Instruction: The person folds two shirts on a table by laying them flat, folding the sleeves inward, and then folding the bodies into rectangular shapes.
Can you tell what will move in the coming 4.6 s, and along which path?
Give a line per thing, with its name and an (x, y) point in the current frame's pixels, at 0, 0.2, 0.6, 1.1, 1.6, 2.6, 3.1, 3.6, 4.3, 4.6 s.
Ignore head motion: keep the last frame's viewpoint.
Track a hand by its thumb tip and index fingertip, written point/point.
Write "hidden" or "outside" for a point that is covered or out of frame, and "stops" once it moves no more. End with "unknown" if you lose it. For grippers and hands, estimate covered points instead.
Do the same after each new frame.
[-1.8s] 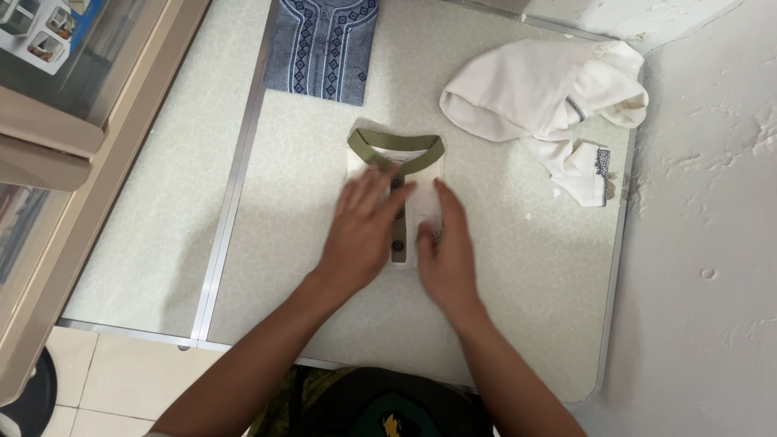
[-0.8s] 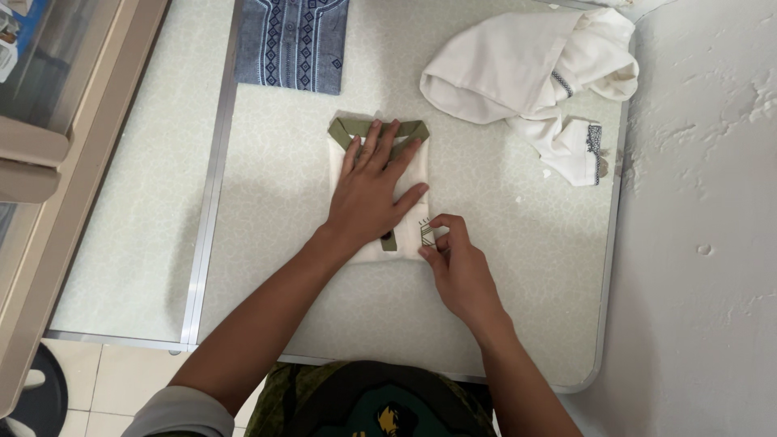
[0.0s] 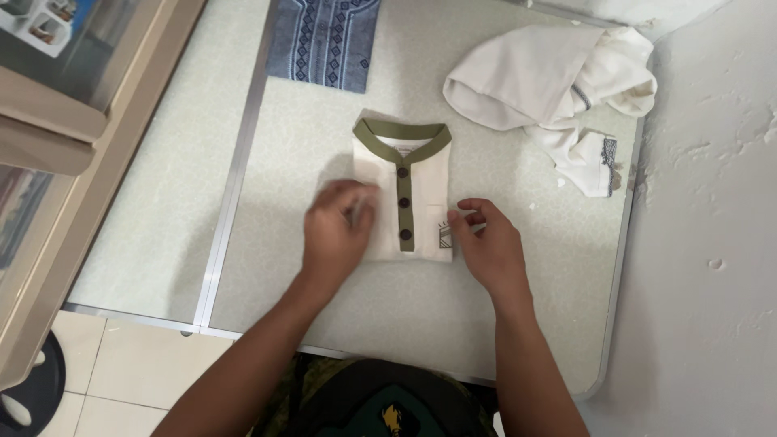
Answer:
cream shirt with olive collar and buttons: (403, 194) (403, 194) (400, 187) (381, 169) (338, 33) outside outside stops
white shirt with dark patterned cuffs: (554, 85) (554, 85) (554, 85) (554, 85) (554, 85) (554, 85) (554, 85) (554, 85) (554, 85) (562, 17)
left hand: (370, 208)/(372, 192) (369, 194)/(345, 181) (375, 179)/(365, 173) (359, 151)/(365, 122) (305, 17)/outside outside outside outside outside (491, 16)/outside
right hand: (448, 218)/(458, 209) (432, 206)/(453, 201) (427, 197)/(436, 188) (414, 186)/(416, 137) (370, 68)/outside outside outside outside outside outside

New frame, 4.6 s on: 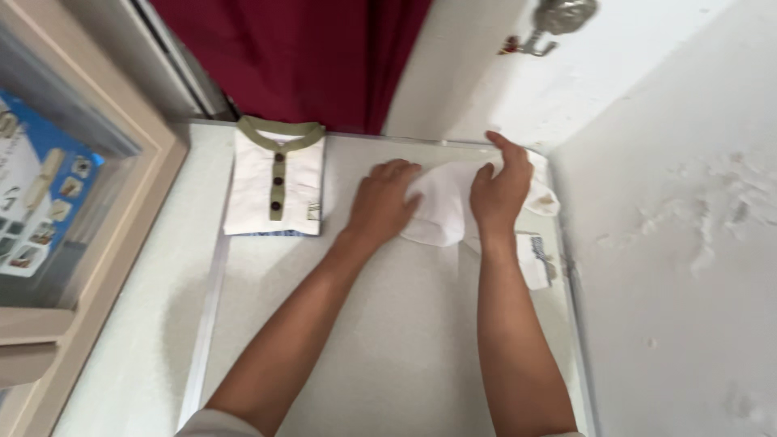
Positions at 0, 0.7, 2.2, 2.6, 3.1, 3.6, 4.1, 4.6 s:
white shirt with dark patterned cuffs: (464, 204) (449, 198) (458, 304) (387, 297) (410, 201) (426, 262) (419, 226) (427, 280)
left hand: (416, 197)/(415, 166) (407, 184)/(418, 188) (440, 309)/(433, 262) (436, 262)/(444, 242) (301, 233)/(314, 205) (384, 299)/(373, 273) (314, 277)/(312, 255) (320, 311)/(324, 283)
right hand: (489, 172)/(488, 136) (526, 202)/(518, 194) (510, 244)/(508, 265) (425, 288)/(434, 232) (542, 209)/(524, 194) (485, 279)/(473, 244) (598, 221)/(581, 209) (531, 272)/(516, 254)

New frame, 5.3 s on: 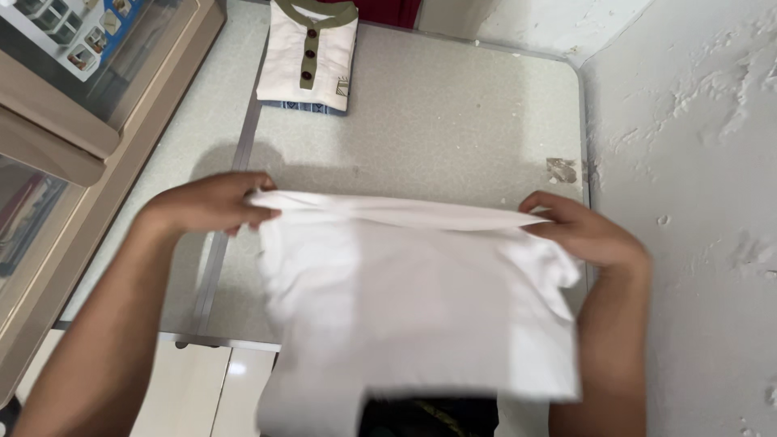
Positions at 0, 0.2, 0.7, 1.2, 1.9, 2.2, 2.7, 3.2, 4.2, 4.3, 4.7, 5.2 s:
white shirt with dark patterned cuffs: (413, 291) (405, 250) (395, 241) (388, 240) (400, 227) (403, 229) (394, 233) (386, 237) (397, 262) (397, 270) (391, 259) (391, 259)
left hand: (280, 215)/(272, 207) (281, 179)/(278, 168) (351, 223)/(347, 193) (334, 237)/(331, 209) (341, 385)/(329, 343) (261, 417)/(265, 422) (355, 239)/(359, 211) (349, 246)/(337, 210) (395, 214)/(400, 185) (394, 226)/(403, 196) (364, 199)/(353, 168) (366, 201)/(354, 165)
right hand: (526, 234)/(518, 221) (513, 221)/(506, 212) (490, 226)/(491, 224) (468, 222)/(487, 191) (395, 248)/(406, 213) (381, 259)/(394, 222) (383, 249)/(392, 214) (408, 261)/(431, 227) (483, 228)/(510, 208) (475, 224)/(505, 203) (374, 211)/(385, 181) (478, 201)/(492, 179)

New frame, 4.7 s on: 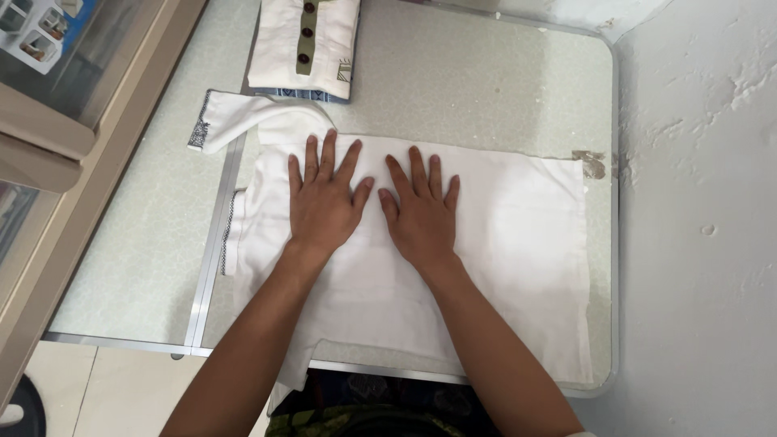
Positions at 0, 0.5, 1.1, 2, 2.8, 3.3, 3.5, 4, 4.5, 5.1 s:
left hand: (370, 180)/(357, 144) (371, 182)/(358, 141) (371, 181)/(358, 140) (370, 178)/(357, 138) (246, 135)/(245, 102) (246, 103)/(234, 85) (261, 163)/(256, 151) (230, 197)/(255, 166) (287, 171)/(290, 148) (318, 170)/(296, 132)
right hand: (381, 193)/(392, 159) (495, 181)/(510, 155) (443, 194)/(463, 163) (526, 181)/(576, 151) (430, 170)/(437, 135) (326, 144)/(328, 106) (333, 156)/(328, 142) (345, 159)/(334, 141) (319, 167)/(312, 147) (330, 173)/(334, 138)

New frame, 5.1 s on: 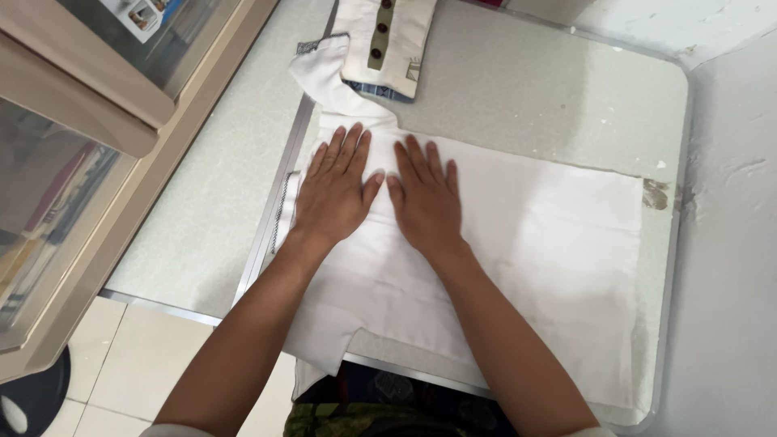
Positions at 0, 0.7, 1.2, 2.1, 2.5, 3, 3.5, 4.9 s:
white shirt with dark patterned cuffs: (443, 249) (443, 249) (443, 249) (452, 254) (454, 253) (453, 271) (454, 292) (446, 296)
left hand: (380, 174)/(364, 134) (456, 185)/(453, 154) (457, 187)/(456, 154) (345, 117)/(333, 65) (339, 97)/(326, 80) (345, 205)/(341, 172) (313, 282)/(331, 253) (318, 213)/(305, 212)
right hand: (390, 179)/(399, 145) (459, 189)/(467, 156) (540, 202)/(551, 175) (506, 165)/(504, 143) (428, 154)/(432, 145) (429, 197)/(421, 188) (418, 236)/(410, 223) (400, 259)/(394, 245)

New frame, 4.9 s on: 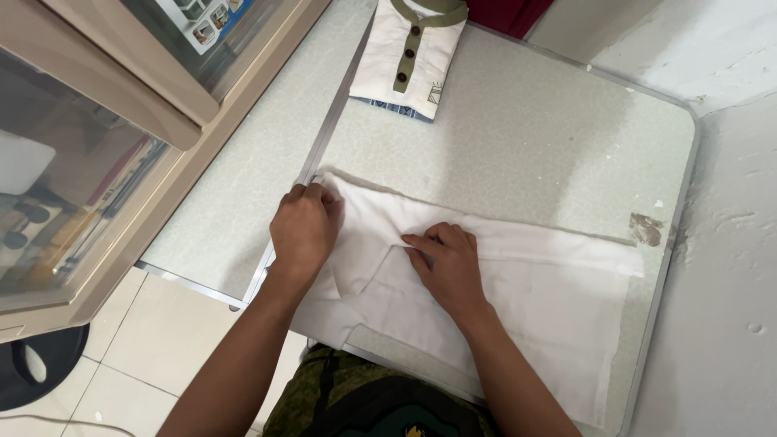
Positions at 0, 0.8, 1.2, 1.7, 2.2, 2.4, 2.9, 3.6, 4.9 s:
white shirt with dark patterned cuffs: (449, 291) (446, 294) (465, 295) (481, 294) (489, 289) (486, 287) (490, 286) (487, 292) (476, 292)
left hand: (339, 203)/(327, 200) (350, 215)/(357, 194) (421, 235)/(428, 216) (535, 276)/(547, 270) (522, 289)/(544, 289) (520, 290)/(544, 289) (538, 297)/(553, 288) (493, 249)/(504, 236) (385, 200)/(385, 187)
right hand: (410, 253)/(406, 240) (413, 264)/(411, 246) (535, 276)/(537, 254) (646, 310)/(646, 293) (641, 341)/(636, 322) (633, 341)/(628, 322) (619, 309)/(619, 282) (580, 288)/(598, 265) (499, 256)/(512, 226)

